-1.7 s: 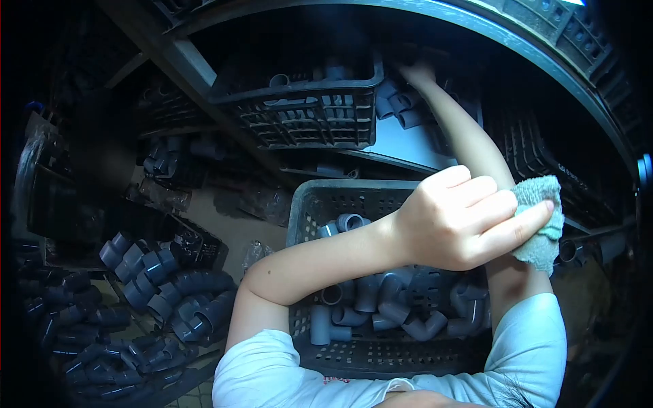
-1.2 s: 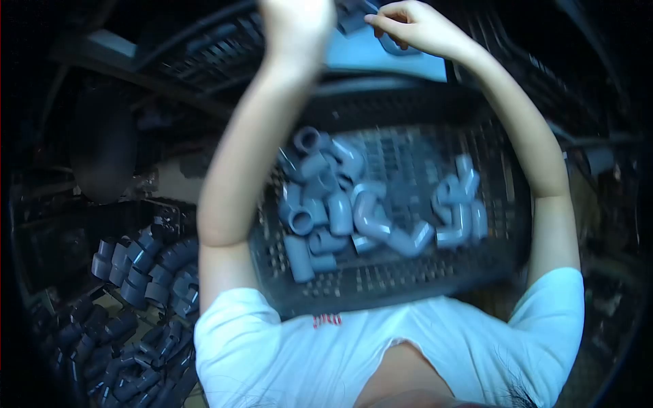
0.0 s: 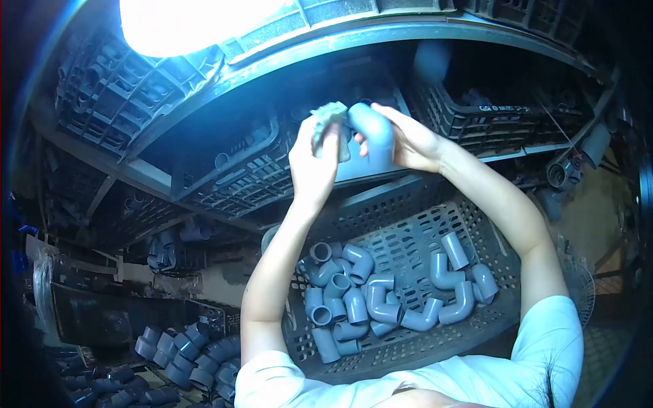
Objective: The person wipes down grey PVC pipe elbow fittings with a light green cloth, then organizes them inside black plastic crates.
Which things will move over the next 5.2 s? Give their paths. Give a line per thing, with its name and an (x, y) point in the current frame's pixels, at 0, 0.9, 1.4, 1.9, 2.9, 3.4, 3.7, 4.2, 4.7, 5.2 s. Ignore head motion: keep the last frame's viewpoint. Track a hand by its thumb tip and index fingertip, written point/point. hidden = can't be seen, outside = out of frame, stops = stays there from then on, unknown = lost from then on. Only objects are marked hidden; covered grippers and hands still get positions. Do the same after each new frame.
light green cloth: (330, 124) (374, 137) (408, 175) (397, 156) (405, 169) (401, 166) (388, 154) (392, 160) (420, 184) (407, 174)
grey PVC elbow fitting: (375, 131) (388, 165) (389, 139) (385, 141) (394, 146) (394, 149) (403, 144) (404, 145) (397, 144) (386, 143)
left hand: (336, 128)/(331, 111) (365, 155)/(381, 125) (386, 172)/(409, 158) (383, 166)/(395, 146) (385, 177)/(405, 160) (376, 171)/(399, 152) (370, 161)/(389, 143) (376, 167)/(396, 148) (398, 184)/(419, 171) (388, 175)/(407, 162)
right hand: (375, 109)/(355, 139) (389, 125)/(364, 146) (395, 110)/(376, 144) (395, 113)/(370, 137) (400, 117)/(377, 138) (397, 127)/(381, 140) (400, 122)/(381, 133) (400, 115)/(387, 134) (399, 119)/(377, 137) (395, 115)/(376, 142)

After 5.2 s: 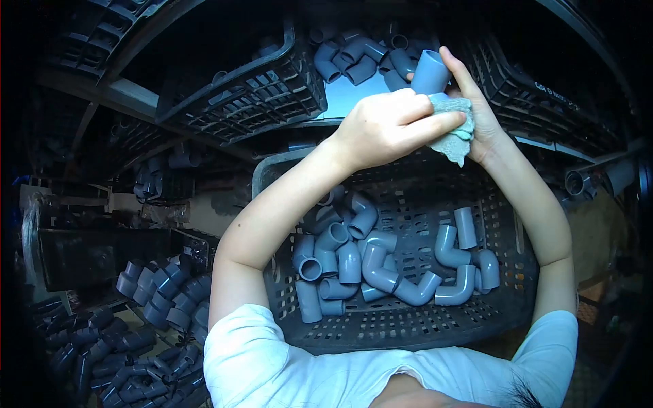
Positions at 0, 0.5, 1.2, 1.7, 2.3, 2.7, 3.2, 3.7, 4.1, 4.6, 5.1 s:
light green cloth: (452, 128) (427, 97) (414, 79) (420, 85) (442, 102) (444, 113) (430, 102) (411, 82) (375, 76) (418, 140) (377, 109)
grey PVC elbow fitting: (431, 84) (442, 90) (433, 109) (441, 90) (433, 71) (437, 77) (432, 68) (417, 121) (429, 110) (413, 89) (426, 42)
left hand: (426, 123)/(457, 113) (395, 98)/(432, 81) (392, 96)/(420, 66) (396, 105)/(424, 71) (409, 109)/(443, 83) (420, 120)/(450, 102) (396, 105)/(437, 87) (381, 97)/(414, 68) (355, 96)/(373, 61) (383, 142)/(410, 108) (360, 133)/(370, 102)
right hand: (451, 54)/(417, 80) (451, 51)/(412, 75) (444, 58)/(410, 79) (462, 51)/(420, 71) (470, 58)/(420, 67) (465, 73)/(420, 75) (453, 47)/(415, 65) (448, 60)/(395, 73) (437, 54)/(406, 101) (439, 63)/(386, 79) (436, 18)/(427, 39)

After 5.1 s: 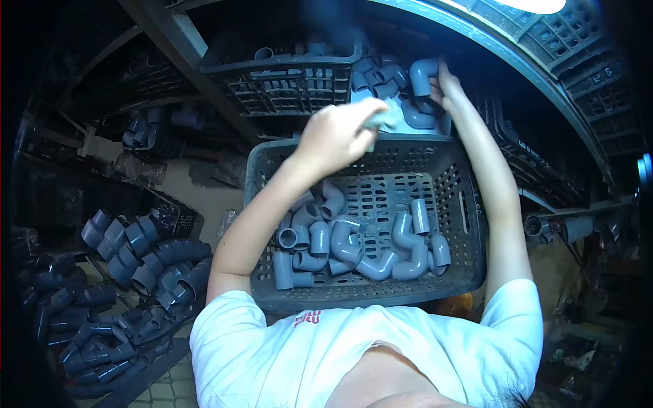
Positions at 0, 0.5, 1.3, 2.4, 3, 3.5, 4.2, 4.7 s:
light green cloth: (386, 117) (340, 112) (227, 229) (230, 261) (224, 275) (269, 327) (272, 357) (258, 337)
black plastic crate: (365, 222) (365, 222) (353, 225) (339, 216) (312, 214) (335, 254) (345, 246) (351, 248)
left hand: (370, 130)/(382, 112) (340, 114)/(343, 101) (256, 225)/(245, 212) (251, 261)/(243, 249) (239, 269)/(233, 262) (282, 321)/(272, 311) (283, 347)/(272, 343) (270, 328)/(265, 322)
right hand: (437, 59)/(424, 73) (418, 53)/(415, 62) (468, 183)/(455, 184) (426, 156)/(414, 161) (235, 100)/(232, 110) (259, 164)/(257, 173) (384, 130)/(367, 139) (442, 147)/(420, 147)

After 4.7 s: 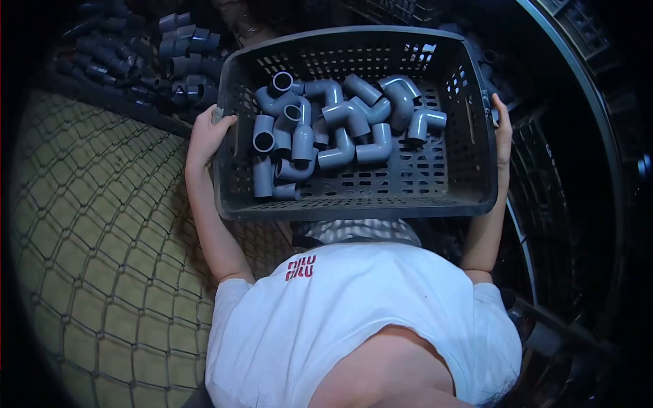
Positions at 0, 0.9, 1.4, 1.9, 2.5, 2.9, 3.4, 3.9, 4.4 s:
light green cloth: (217, 114) (219, 122) (222, 124) (238, 62) (325, 24) (331, 30) (354, 59) (320, 29) (355, 55)
black plastic crate: (355, 131) (354, 136) (350, 132) (339, 128) stops
grey PVC elbow fitting: (401, 103) (401, 103) (401, 103) (352, 69) (351, 21) (344, 33) (339, 33) (337, 40) (348, 27)
left hand: (233, 116)/(235, 113) (233, 122)/(235, 119) (236, 122)/(238, 121) (240, 71)/(215, 31) (320, 38)/(340, 14) (320, 46)/(332, 17) (335, 68)/(355, 48) (310, 41)/(322, 17) (338, 64)/(359, 44)
right hand: (494, 105)/(476, 95) (476, 94)/(457, 98) (392, 71)/(419, 70) (347, 77)/(363, 73) (362, 9)/(337, 13) (348, 18)/(325, 27) (350, 24)/(330, 27) (343, 24)/(323, 33) (348, 11)/(336, 32)

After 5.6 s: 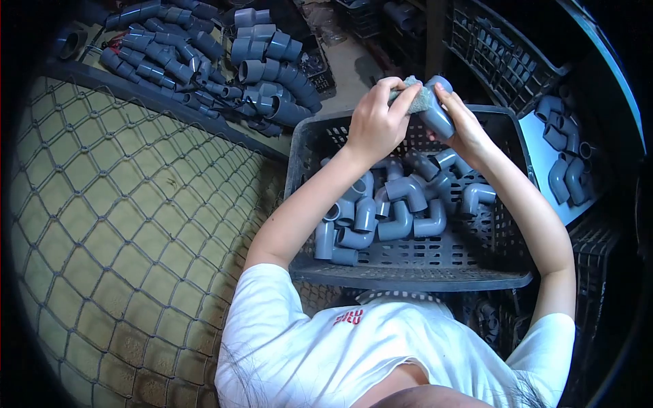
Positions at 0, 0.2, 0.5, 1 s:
light green cloth: (413, 96) (442, 128) (432, 92) (426, 79)
grey PVC elbow fitting: (435, 107) (428, 94) (424, 78) (424, 112)
left hand: (399, 113)/(418, 85) (420, 137)/(444, 115) (436, 114)/(432, 83) (418, 93)/(434, 78)
right hand: (438, 85)/(428, 94) (442, 80)/(432, 88) (447, 62)/(416, 71) (443, 80)/(421, 84)

